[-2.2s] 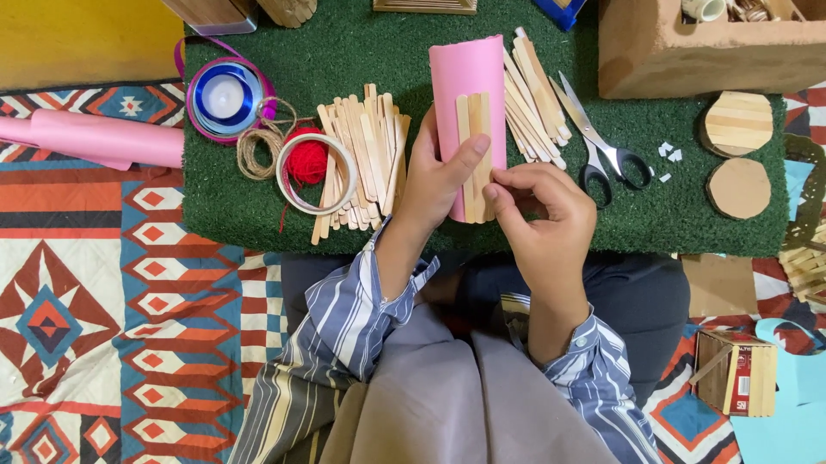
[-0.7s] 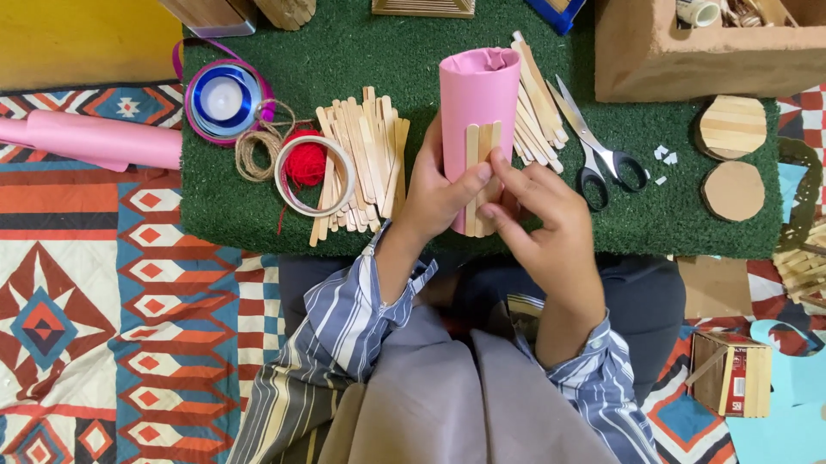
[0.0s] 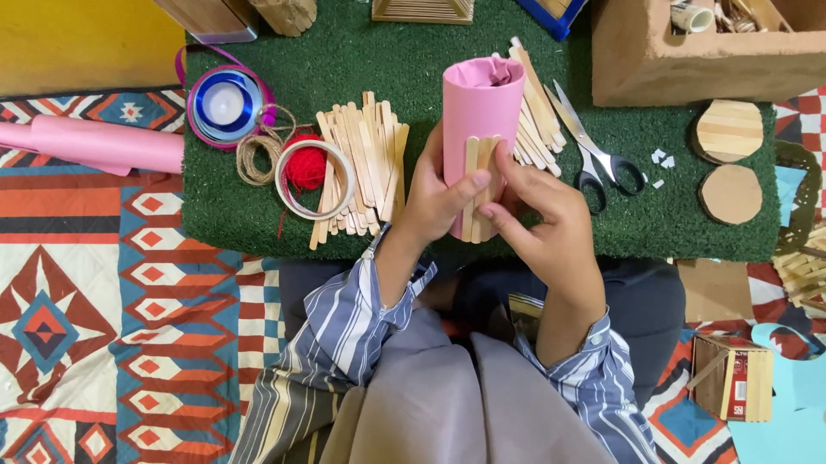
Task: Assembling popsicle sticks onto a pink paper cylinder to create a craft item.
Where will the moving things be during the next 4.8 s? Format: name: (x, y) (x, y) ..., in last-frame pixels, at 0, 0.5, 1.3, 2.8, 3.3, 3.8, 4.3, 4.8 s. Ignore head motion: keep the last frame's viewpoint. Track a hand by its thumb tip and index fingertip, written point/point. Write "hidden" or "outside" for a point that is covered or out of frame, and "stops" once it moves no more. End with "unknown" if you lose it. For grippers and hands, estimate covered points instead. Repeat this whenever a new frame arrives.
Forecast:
pink paper cylinder with attached sticks: (481, 146) (486, 147) (484, 147) (458, 138) stops
wooden popsicle stick with taped ends: hidden hidden hidden (522, 159) (538, 150) (557, 152) (571, 174) (570, 201)
left hand: (491, 178)/(463, 105) (493, 180)/(466, 106) (463, 171)/(458, 107) (478, 194)/(433, 103) (565, 244)/(562, 227) (550, 200)/(550, 185) (560, 198)/(569, 158) (564, 219)/(595, 167)
right hand: (478, 206)/(494, 146) (485, 194)/(509, 130) (474, 201)/(506, 137) (550, 187)/(551, 183) (558, 180)/(568, 190) (578, 179)/(587, 184) (596, 182)/(609, 158) (597, 182)/(603, 175)

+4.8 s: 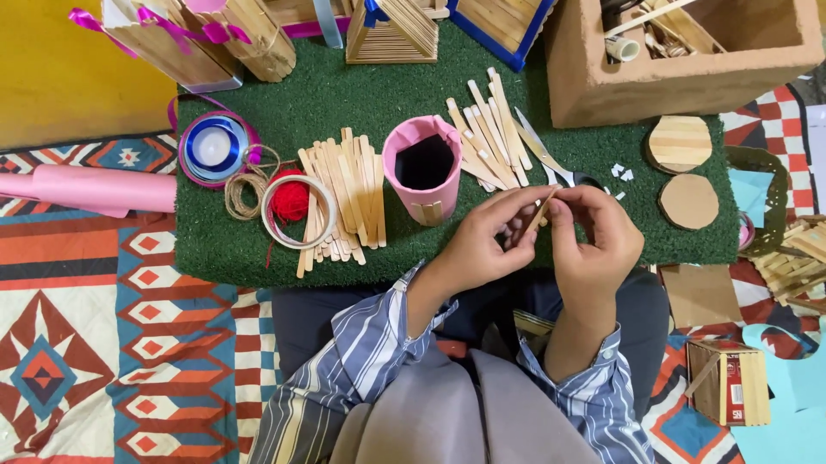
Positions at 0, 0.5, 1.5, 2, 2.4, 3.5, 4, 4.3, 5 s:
wooden popsicle stick with taped ends: (536, 218) (532, 220) (531, 220) (532, 223) (539, 225) (518, 214) stops
left hand: (533, 234)/(553, 186) (532, 232)/(551, 193) (531, 235)/(553, 202) (533, 236)/(555, 204) (537, 234)/(552, 206) (526, 216)/(533, 197) stops
right hand: (558, 199)/(563, 192) (557, 195)/(564, 192) (556, 197)/(563, 195) (559, 202)/(562, 201) (570, 194)/(563, 195) (540, 194)/(540, 190) (539, 192)/(538, 195) (539, 195)/(540, 194) (543, 195)/(548, 192)

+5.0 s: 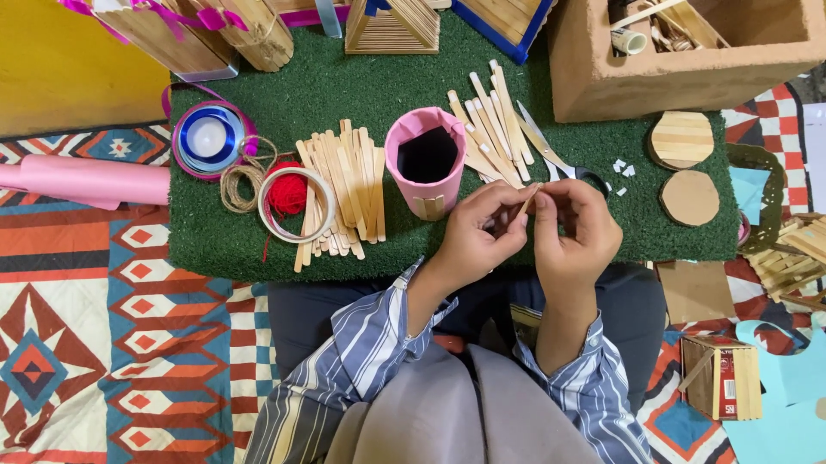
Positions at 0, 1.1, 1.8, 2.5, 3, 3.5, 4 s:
wooden popsicle stick with taped ends: (523, 210) (529, 213) (530, 202) (538, 177) (537, 160) (544, 157) (563, 155)
left hand: (528, 213)/(537, 194) (529, 214)/(522, 174) (526, 207)/(516, 160) (531, 206)/(532, 198) (532, 200)/(534, 206) (530, 202)/(530, 203) (531, 202)/(540, 188)
right hand: (545, 190)/(549, 187) (638, 189)/(651, 189) (549, 233)/(556, 207) (531, 221)/(557, 198) (537, 209)/(548, 205) (537, 209)/(535, 210) (535, 213)/(538, 210)

